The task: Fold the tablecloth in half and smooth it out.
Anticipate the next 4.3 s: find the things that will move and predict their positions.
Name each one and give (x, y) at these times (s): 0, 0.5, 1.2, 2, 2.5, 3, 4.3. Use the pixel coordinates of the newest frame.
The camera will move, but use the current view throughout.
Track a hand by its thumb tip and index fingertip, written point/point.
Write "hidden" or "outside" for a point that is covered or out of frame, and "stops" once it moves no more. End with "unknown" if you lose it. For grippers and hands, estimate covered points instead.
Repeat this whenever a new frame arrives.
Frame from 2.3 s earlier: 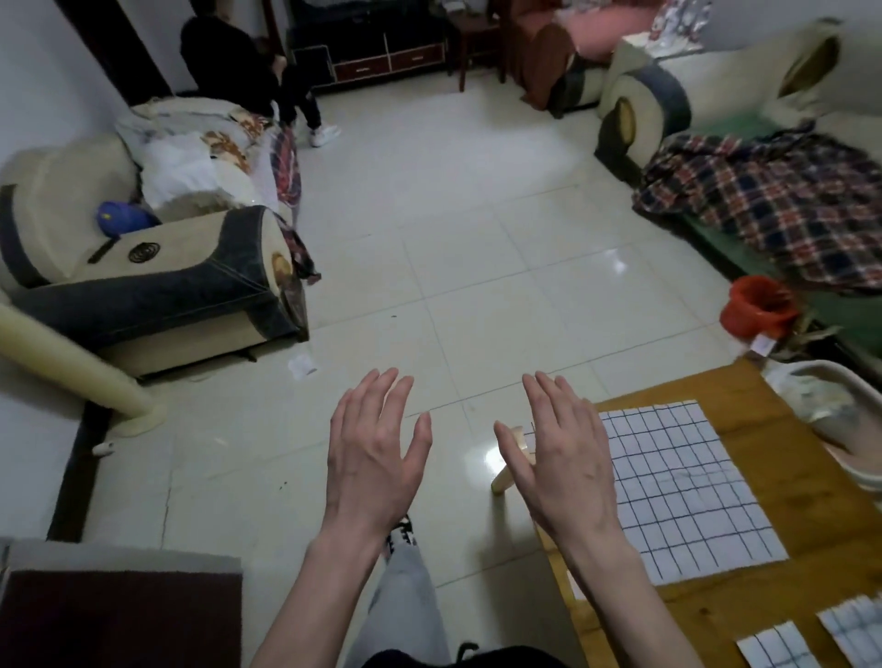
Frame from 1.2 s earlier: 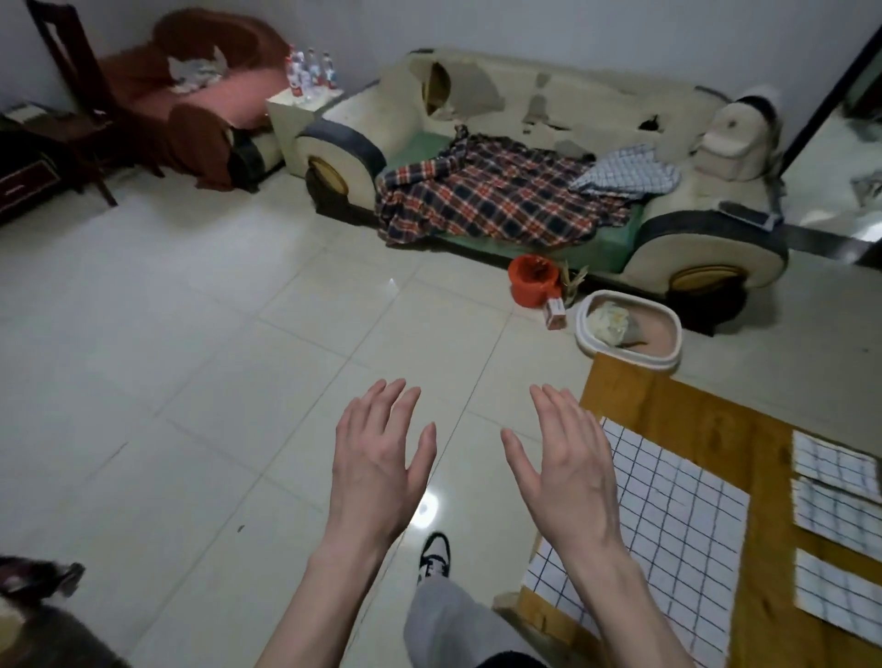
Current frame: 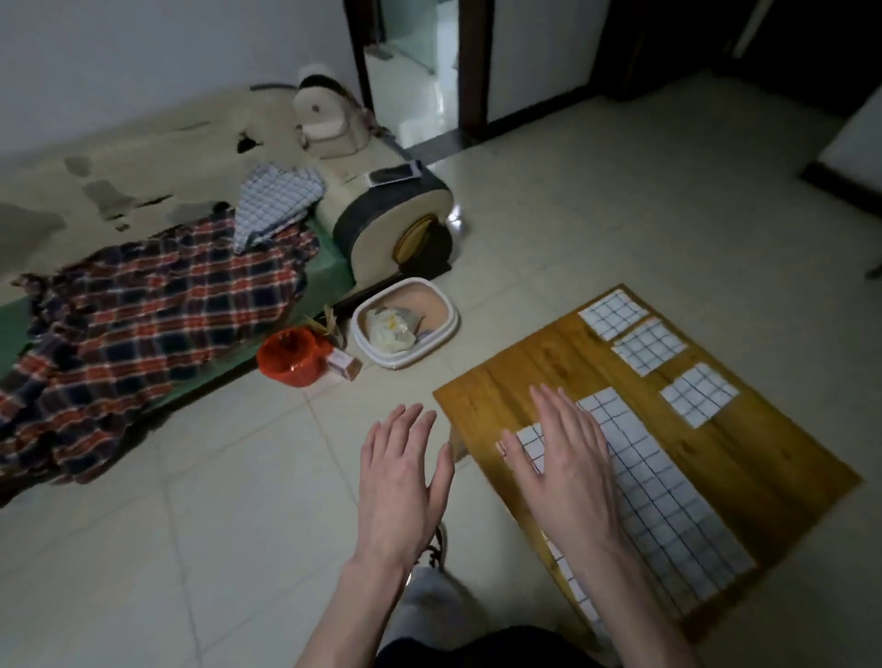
white grid-patterned tablecloth: (627, 499) (627, 499) (627, 499) (608, 498) (601, 504) (594, 501) (625, 454)
left hand: (443, 445)/(430, 415) (512, 435)/(516, 413) (568, 474)/(576, 459) (590, 471)/(601, 461) (569, 473)/(578, 465) (564, 467)/(568, 464) (562, 420)/(568, 420)
right hand: (508, 431)/(534, 389) (570, 454)/(611, 436) (621, 548)/(651, 545) (632, 548)/(650, 540) (623, 553)/(638, 544) (630, 537)/(631, 535) (656, 536)/(661, 529)

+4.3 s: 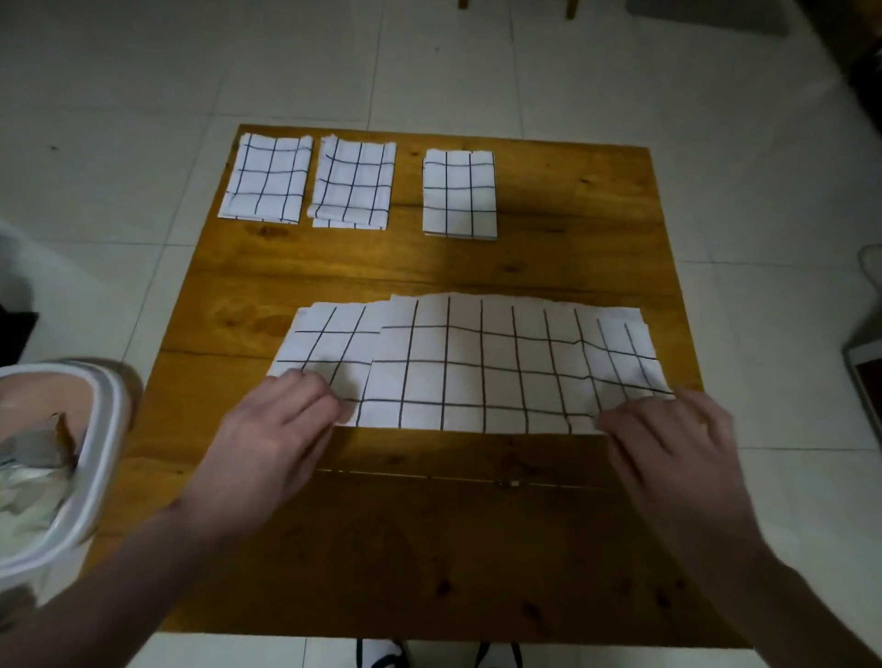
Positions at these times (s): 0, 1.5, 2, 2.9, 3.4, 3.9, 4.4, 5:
white grid-patterned tablecloth: (471, 366) (433, 412) (431, 413) (428, 407) (429, 406) stops
left hand: (333, 425)/(343, 412) (352, 550)/(341, 482) (371, 562)/(359, 500) (399, 556)/(375, 491) (484, 527)/(461, 464) (484, 529)/(462, 466) (435, 534)/(411, 469) (376, 539)/(355, 479)
right hand: (620, 444)/(607, 418) (547, 478)/(566, 419) (390, 569)/(401, 498) (485, 517)/(489, 453) (514, 503)/(516, 447) (588, 471)/(604, 421) stops

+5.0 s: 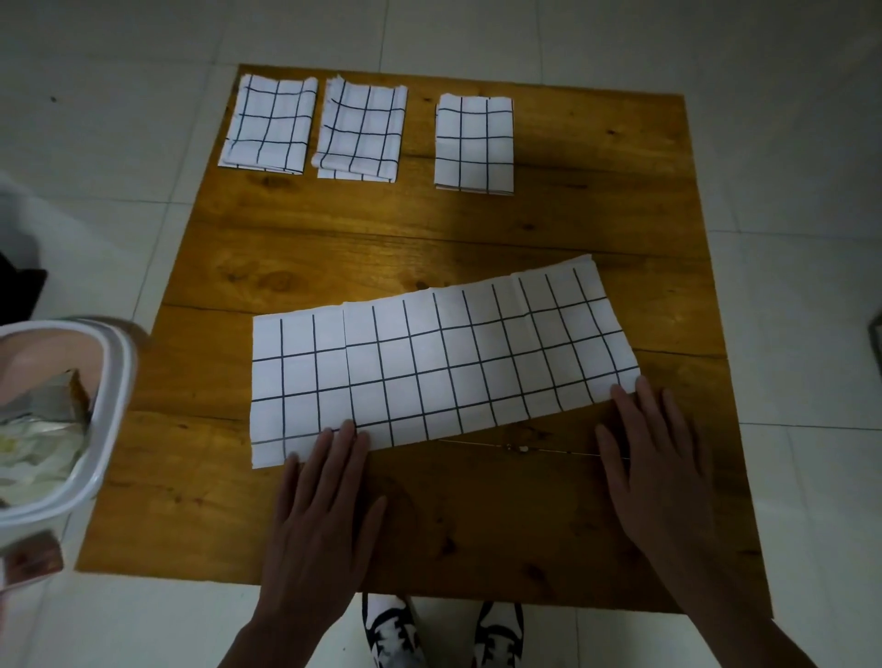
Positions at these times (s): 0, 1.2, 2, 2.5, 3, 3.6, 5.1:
white grid-patterned tablecloth: (442, 362) (456, 364) (513, 384) (440, 387) (435, 388) (435, 386) (453, 375)
left hand: (381, 498)/(361, 438) (487, 477)/(469, 417) (488, 496)/(473, 431) (364, 483)/(347, 436) (363, 493)/(343, 429) (429, 489)/(413, 430) (455, 516)/(439, 455)
right hand: (603, 431)/(620, 389) (633, 381)/(636, 393) (580, 398)/(589, 413) (381, 436)/(391, 437) (355, 462)/(373, 431) (480, 464)/(480, 410) (486, 483)/(507, 431)

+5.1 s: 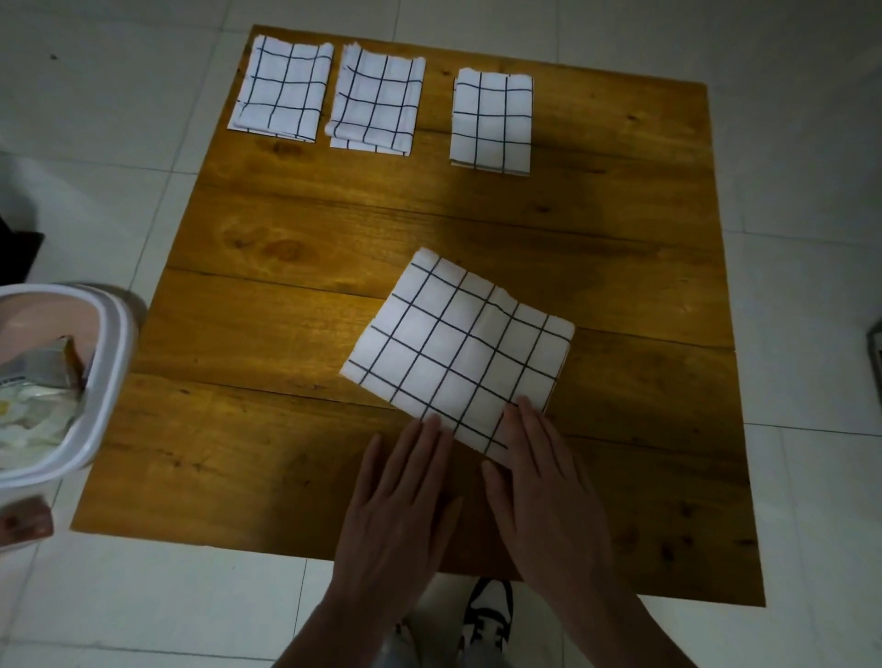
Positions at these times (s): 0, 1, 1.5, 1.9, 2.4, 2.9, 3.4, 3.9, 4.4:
white grid-patterned tablecloth: (460, 353) (492, 359) (495, 360) (495, 361) (490, 370) (497, 372) (501, 398) (513, 410) (515, 398)
left hand: (456, 492)/(443, 432) (457, 520)/(451, 463) (457, 519)/(452, 460) (458, 521)/(452, 459) (449, 499)/(452, 461) (461, 479)/(460, 455) (459, 496)/(460, 476) (430, 480)/(442, 454) (436, 447)/(439, 432)
right hand: (490, 461)/(511, 412) (478, 510)/(486, 447) (525, 503)/(540, 438) (545, 498)/(563, 434) (571, 469)/(560, 440) (571, 458)/(561, 439) (581, 491)/(564, 454) (591, 491)/(569, 451) (600, 460)/(592, 445)

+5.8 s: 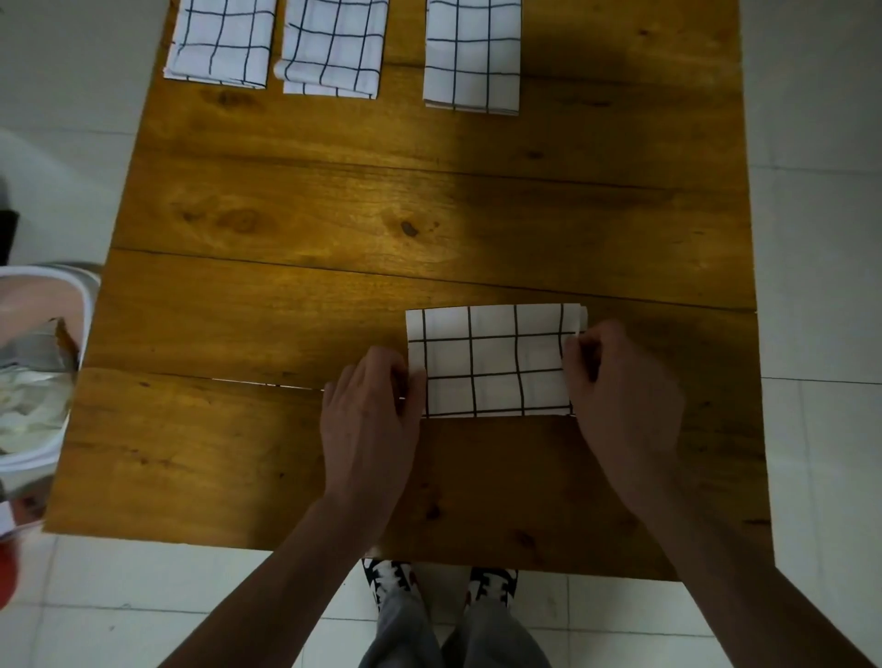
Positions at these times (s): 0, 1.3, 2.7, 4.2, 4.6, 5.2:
white grid-patterned tablecloth: (495, 361) (500, 362) (496, 362) (501, 364) (505, 373) (495, 407)
left hand: (416, 374)/(406, 379) (464, 470)/(453, 405) (461, 372)/(453, 310) (459, 382)/(447, 307) (444, 390)/(422, 323) (425, 396)/(394, 371)
right hand: (573, 342)/(584, 346) (486, 477)/(505, 401) (490, 382)/(494, 323) (510, 354)/(507, 299) (508, 368)/(511, 315) (503, 400)/(501, 374)

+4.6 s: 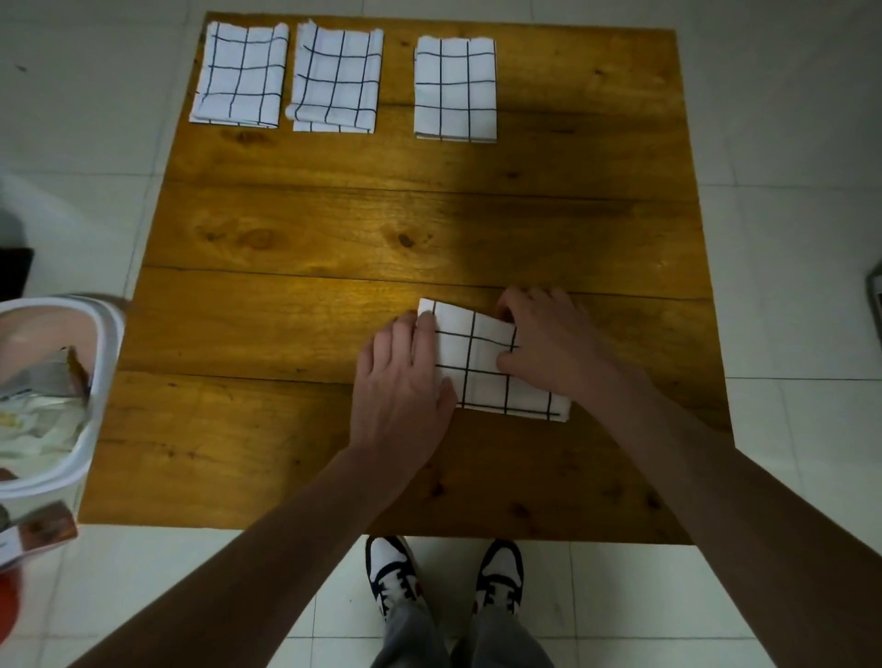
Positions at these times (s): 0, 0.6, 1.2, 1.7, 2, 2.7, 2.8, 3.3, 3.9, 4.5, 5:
white grid-patterned tablecloth: (496, 361) (488, 385) (566, 340) hidden hidden hidden hidden hidden outside outside outside
left hand: (443, 379)/(421, 320) (426, 381)/(398, 363) (393, 310)/(405, 280) unknown
right hand: (499, 357)/(499, 311) (494, 374)/(490, 351) (702, 324)/(721, 321) unknown

